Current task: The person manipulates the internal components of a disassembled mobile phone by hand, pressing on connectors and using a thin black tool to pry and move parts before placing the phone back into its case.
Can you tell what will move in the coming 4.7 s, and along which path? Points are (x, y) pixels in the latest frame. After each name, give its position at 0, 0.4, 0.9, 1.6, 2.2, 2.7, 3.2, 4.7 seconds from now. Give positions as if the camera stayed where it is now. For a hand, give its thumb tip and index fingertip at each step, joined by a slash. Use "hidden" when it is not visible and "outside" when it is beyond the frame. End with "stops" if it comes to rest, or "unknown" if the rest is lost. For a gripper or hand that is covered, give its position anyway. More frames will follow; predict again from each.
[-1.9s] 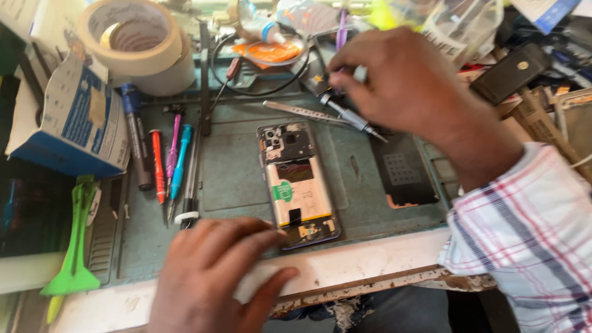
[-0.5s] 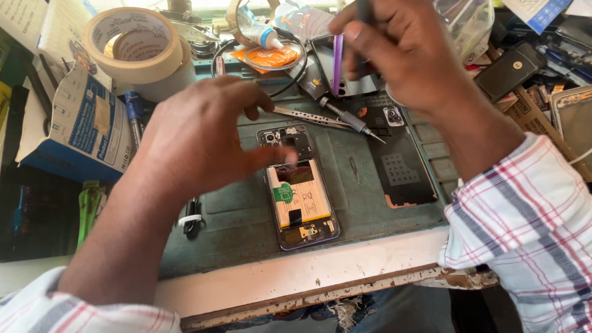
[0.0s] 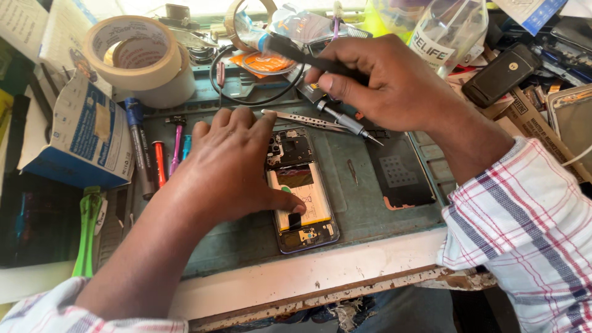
opened smartphone with exposed battery: (300, 191) (293, 182) (288, 180) (287, 184) (284, 185) (285, 185) (285, 183) (290, 190)
thin black cleaning brush: (324, 64) (347, 101) (355, 197) (354, 199) (338, 219) (314, 239) (326, 236) (288, 199)
left hand: (300, 212)/(269, 108) (287, 144)/(268, 119) (278, 135)/(278, 117) (279, 142)/(269, 118) (279, 140)/(263, 130) (278, 141)/(262, 129) (279, 141)/(263, 132) (270, 116)/(285, 120)
right hand: (324, 84)/(314, 76) (355, 106)/(355, 110) (376, 193)/(378, 192) (364, 201)/(364, 200) (343, 227)/(351, 221) (317, 244)/(322, 236) (335, 240)/(342, 230) (302, 201)/(287, 190)

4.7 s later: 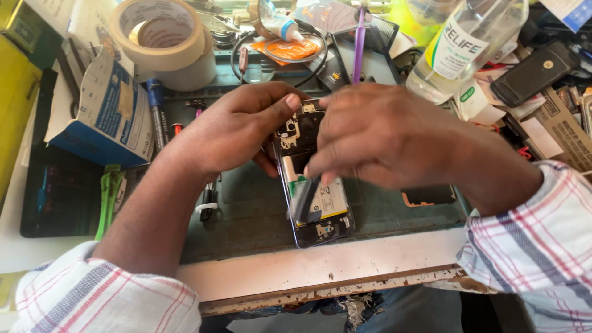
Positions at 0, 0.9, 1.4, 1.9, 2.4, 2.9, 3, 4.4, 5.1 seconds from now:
thin black cleaning brush: (313, 183) (324, 84) (316, 94) (350, 91) (346, 94) (371, 83) (328, 100) (366, 119) (372, 77)
left hand: (297, 99)/(310, 106) (230, 42)/(310, 89) (222, 34)/(302, 65) (317, 142)/(309, 58) (317, 143)/(306, 52) (313, 145)/(306, 59) (314, 146)/(308, 57) (316, 145)/(325, 75) (315, 137)/(313, 110)
right hand: (326, 186)/(313, 174) (327, 92)/(329, 84) (320, 99)/(324, 93) (346, 90)/(349, 85) (344, 99)/(349, 92) (359, 87)/(362, 80) (334, 98)/(338, 89) (374, 128)/(365, 125) (372, 79)/(374, 68)

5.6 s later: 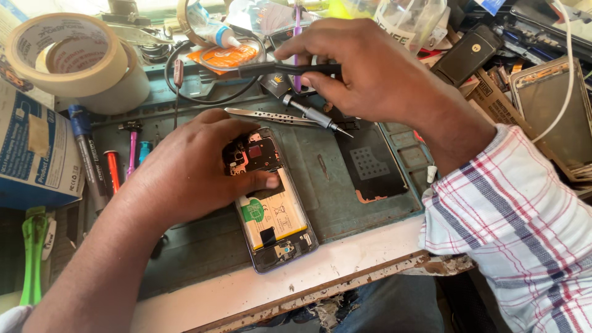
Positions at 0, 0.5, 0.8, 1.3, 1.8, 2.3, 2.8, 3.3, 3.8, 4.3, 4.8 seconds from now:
thin black cleaning brush: (289, 68) (290, 30) (284, 46) (230, 65) (211, 64) stops
black phone back cover: (368, 157) (368, 157) (368, 157) (368, 157) (368, 157) (368, 157) (368, 157) (368, 157) (368, 157) (369, 153) (362, 116)
small black SIM tray: hidden hidden hidden hidden hidden hidden (364, 126) (302, 149) stops
left hand: (270, 186)/(255, 123) (275, 211)/(254, 126) (247, 257)/(273, 118) (263, 253)/(282, 126) (276, 252)/(275, 131) (281, 244)/(277, 131) (272, 244)/(274, 134) (271, 242)/(276, 136) (276, 247)/(279, 132) (275, 246)/(282, 134) (287, 220)/(278, 124)
right hand: (305, 81)/(284, 54) (329, 59)/(296, 41) (307, 70)/(298, 66) (292, 86)/(290, 78) (354, 132)/(376, 117) (353, 165)/(361, 95) (370, 128)/(373, 118) (335, 116)/(338, 109) (348, 162)/(368, 111) (360, 166)/(372, 93) (364, 96)/(352, 45)

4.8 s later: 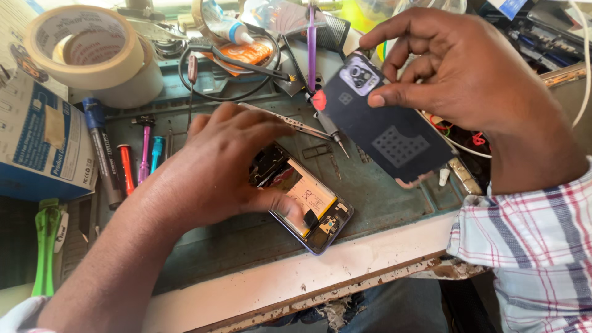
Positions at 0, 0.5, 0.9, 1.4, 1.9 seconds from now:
black phone back cover: (384, 122) (334, 143) (308, 130) (291, 122) (280, 74)
left hand: (298, 223)/(291, 126) (273, 129)/(274, 124) (246, 101)/(249, 97) (224, 88)/(233, 92) (224, 72)/(240, 68)
right hand: (378, 101)/(368, 50) (342, 107)/(328, 83) (346, 119)/(326, 107) (350, 133)/(326, 114) (345, 103)/(325, 77)

